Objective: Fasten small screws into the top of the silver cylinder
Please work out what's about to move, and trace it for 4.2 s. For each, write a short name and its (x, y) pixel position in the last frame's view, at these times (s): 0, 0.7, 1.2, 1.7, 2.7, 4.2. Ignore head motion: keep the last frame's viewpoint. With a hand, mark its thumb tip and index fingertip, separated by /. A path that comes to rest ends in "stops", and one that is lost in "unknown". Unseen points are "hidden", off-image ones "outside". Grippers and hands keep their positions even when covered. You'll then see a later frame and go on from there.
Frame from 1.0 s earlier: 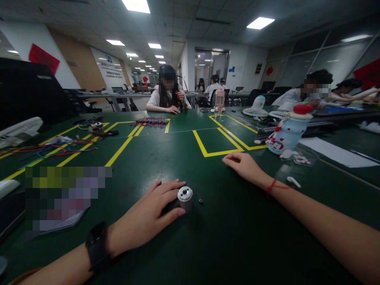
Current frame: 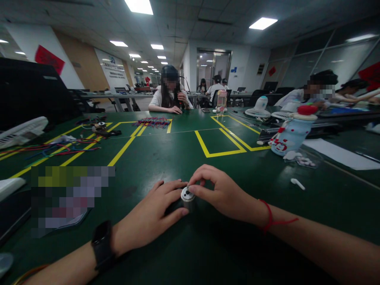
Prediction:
small dark metal screw: (188, 188) (189, 191) (189, 191) (194, 172) (207, 198) (186, 190)
right hand: (191, 189)/(189, 188) (215, 159)/(214, 162) (217, 167)/(217, 170) (196, 176)/(194, 176) (211, 203)/(206, 201) (187, 196)/(184, 193)

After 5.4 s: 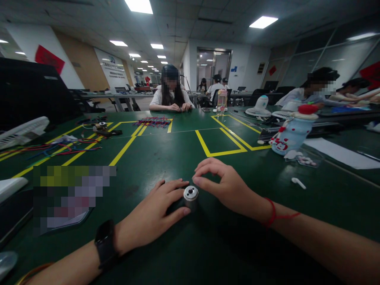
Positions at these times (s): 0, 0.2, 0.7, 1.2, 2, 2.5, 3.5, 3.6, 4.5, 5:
small dark metal screw: (193, 178) (204, 192) (208, 200) (208, 200) (189, 188) (191, 190) (196, 176) (202, 191) (207, 200) (187, 188)
left hand: (187, 211)/(194, 195) (186, 211)/(193, 195) (185, 210)/(193, 194) (185, 210)/(194, 192) (190, 209)/(195, 193) (187, 208)/(193, 190) (188, 209)/(193, 189) stops
right hand: (195, 181)/(195, 181) (206, 194)/(205, 193) (221, 163)/(219, 165) (217, 186)/(213, 180) (191, 191)/(190, 189) (213, 166)/(208, 166) (199, 180)/(197, 180) (204, 193)/(202, 192) (213, 187)/(210, 179) (190, 189)/(187, 187)

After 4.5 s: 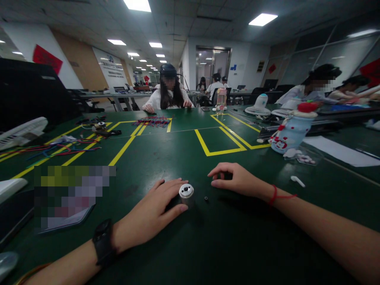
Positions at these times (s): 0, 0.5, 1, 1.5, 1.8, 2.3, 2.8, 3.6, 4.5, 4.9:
small dark metal screw: (206, 199) (186, 187) (187, 188) (187, 188) (187, 188) (203, 198) (206, 199) (195, 181) (188, 188) (188, 188)
right hand: (213, 186)/(209, 178) (189, 189)/(186, 186) (209, 172)/(198, 169) (223, 161)/(217, 162) (196, 186)/(190, 183) (208, 202)/(204, 200) (220, 160)/(219, 162) (198, 184)/(194, 181) (204, 175)/(192, 168) (233, 147)/(227, 150)

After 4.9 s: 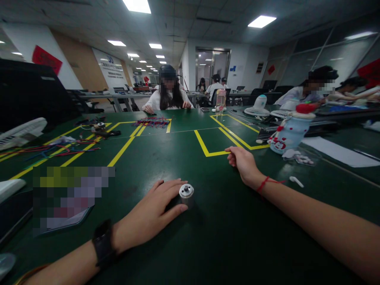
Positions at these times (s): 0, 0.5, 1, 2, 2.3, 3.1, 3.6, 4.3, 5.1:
small dark metal screw: (187, 188) (186, 187) (200, 197) (198, 196) (185, 187) (187, 189) (187, 189) (199, 200) (202, 203)
right hand: (231, 147)/(226, 151) (187, 190)/(185, 186) (204, 201)/(201, 199) (201, 198)/(199, 194) (189, 188)/(184, 186) (217, 162)/(216, 164) (204, 176)/(203, 172) (204, 204)/(201, 199) (210, 197)/(205, 188)

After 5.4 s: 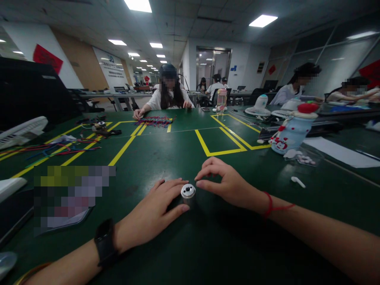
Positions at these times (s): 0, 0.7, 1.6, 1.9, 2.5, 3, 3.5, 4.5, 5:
small dark metal screw: (196, 181) (188, 189) (195, 170) (202, 199) (205, 200) (199, 180) (190, 189) (188, 187) (202, 197)
right hand: (198, 184)/(196, 181) (227, 150)/(224, 154) (198, 174)/(196, 174) (207, 205)/(203, 203) (223, 157)/(221, 161) (200, 184)/(198, 181) (207, 161)/(204, 157) (190, 191)/(188, 187) (207, 203)/(204, 200)

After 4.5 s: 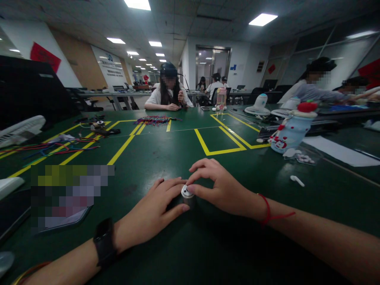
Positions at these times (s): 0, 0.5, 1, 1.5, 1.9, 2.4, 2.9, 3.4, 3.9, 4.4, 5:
small dark metal screw: (188, 186) (202, 196) (204, 199) (198, 188) (189, 188) (189, 188) (188, 188) (201, 198) (203, 199) (203, 199) (187, 188)
right hand: (190, 190)/(188, 186) (207, 202)/(204, 199) (231, 147)/(227, 153) (199, 193)/(198, 190) (193, 180)/(190, 172) (229, 148)/(228, 151) (189, 191)/(188, 183) (205, 203)/(201, 200) (223, 161)/(221, 158) (213, 194)/(203, 174) (189, 193)/(185, 185)

